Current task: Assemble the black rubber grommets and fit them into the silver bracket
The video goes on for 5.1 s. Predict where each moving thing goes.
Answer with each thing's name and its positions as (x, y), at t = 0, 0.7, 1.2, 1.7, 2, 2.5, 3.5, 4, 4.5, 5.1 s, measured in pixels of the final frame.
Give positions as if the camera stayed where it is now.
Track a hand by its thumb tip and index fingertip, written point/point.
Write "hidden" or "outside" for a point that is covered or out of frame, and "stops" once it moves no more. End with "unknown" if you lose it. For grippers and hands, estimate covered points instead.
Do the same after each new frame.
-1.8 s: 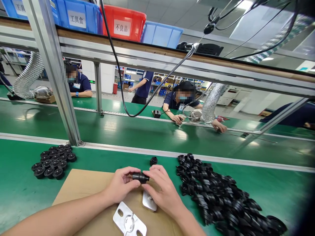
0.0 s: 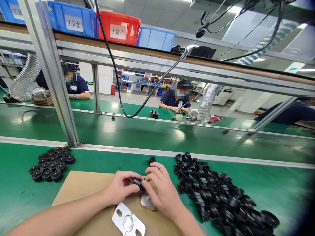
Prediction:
black rubber grommet assembly: (139, 183) (141, 187) (140, 180) (141, 180) (141, 177) (141, 176) (143, 161) stops
black rubber grommet cone: hidden hidden hidden hidden hidden hidden hidden (170, 165) (169, 165) (162, 170)
left hand: (141, 190)/(143, 180) (143, 191)/(143, 181) (140, 186)/(140, 175) (141, 186)/(140, 176) (140, 182)/(140, 171) (136, 180)/(139, 170) (132, 182)/(137, 178) unknown
right hand: (147, 182)/(146, 183) (147, 181)/(145, 184) (145, 185)/(144, 181) (143, 185)/(141, 177) (144, 177)/(146, 188) (143, 180)/(143, 176) (173, 164)/(172, 160) (173, 167)/(171, 162) (172, 162)/(169, 161) (166, 174)/(162, 167)

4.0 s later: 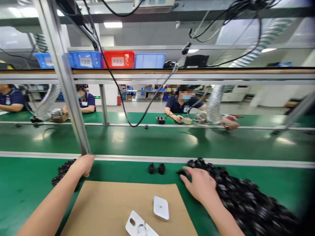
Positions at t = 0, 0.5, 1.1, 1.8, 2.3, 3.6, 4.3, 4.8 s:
round black grommet cap: hidden hidden (132, 173) (146, 184) (145, 185) (144, 186) stops
black rubber grommet cone: (182, 173) (181, 173) (174, 178) (164, 177) (154, 185) (151, 187) (152, 190) (153, 190)
right hand: (185, 175)/(183, 170) (183, 169)/(181, 169) (179, 182)/(174, 175) (168, 178)/(163, 181) (157, 191)/(154, 182) (158, 190)/(151, 184) (156, 192)/(154, 185) (155, 193)/(152, 188)

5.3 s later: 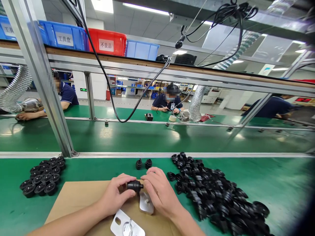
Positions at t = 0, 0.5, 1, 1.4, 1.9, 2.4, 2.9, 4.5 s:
round black grommet cap: (131, 186) (133, 188) (133, 188) (131, 183) (133, 184) (143, 172) (147, 171) (140, 168)
black rubber grommet cone: (139, 187) (139, 187) (139, 188) (138, 184) (140, 184) (149, 173) (149, 170) (141, 166)
left hand: (135, 192)/(138, 181) (136, 194)/(140, 183) (136, 194)/(141, 185) (134, 188)/(138, 179) (132, 188)/(139, 175) (129, 183)/(133, 170) (130, 183)/(134, 174) (73, 157)/(70, 156)
right hand: (146, 183)/(140, 183) (141, 186)/(143, 192) (141, 189)/(141, 191) (146, 187)/(137, 179) (139, 190)/(140, 186) (147, 177)/(149, 175) (147, 173)/(151, 162) (163, 170)/(157, 167)

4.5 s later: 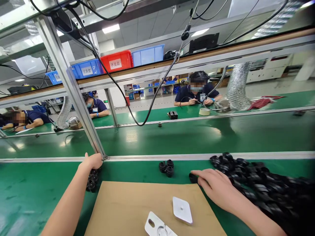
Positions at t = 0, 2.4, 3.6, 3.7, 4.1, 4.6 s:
black rubber grommet cone: (193, 178) (220, 159) (183, 172) (180, 176) (174, 184) (169, 188)
left hand: (105, 162)/(103, 161) (166, 197)/(157, 179) (168, 197)/(167, 187) (168, 198)/(167, 188) stops
right hand: (199, 177)/(191, 173) (214, 161)/(216, 154) (181, 179)/(178, 166) (178, 180)/(175, 169) (175, 190)/(171, 181) (171, 194)/(164, 184)

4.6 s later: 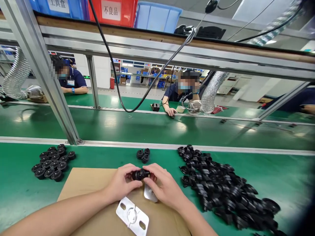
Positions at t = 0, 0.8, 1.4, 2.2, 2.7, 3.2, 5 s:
round black grommet cap: (136, 175) (136, 175) (134, 176) (135, 176) (135, 175) (136, 177) (153, 160)
black rubber grommet cone: (145, 173) (143, 176) (141, 177) (142, 177) (142, 175) (142, 178) (153, 157)
left hand: (142, 183)/(143, 173) (141, 183)/(143, 173) (141, 183)/(143, 174) (138, 183)/(142, 168) (139, 183)/(142, 170) (140, 185)/(144, 173) (96, 157)/(97, 149)

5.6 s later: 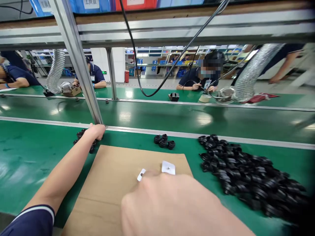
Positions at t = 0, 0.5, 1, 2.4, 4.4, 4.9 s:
round black grommet cap: hidden (133, 143) (151, 156) (156, 155) hidden hidden
black rubber grommet cone: hidden hidden (207, 158) (164, 155) hidden hidden
left hand: (107, 138)/(106, 135) (133, 147)/(134, 145) (155, 160)/(155, 156) (161, 161)/(164, 153) unknown

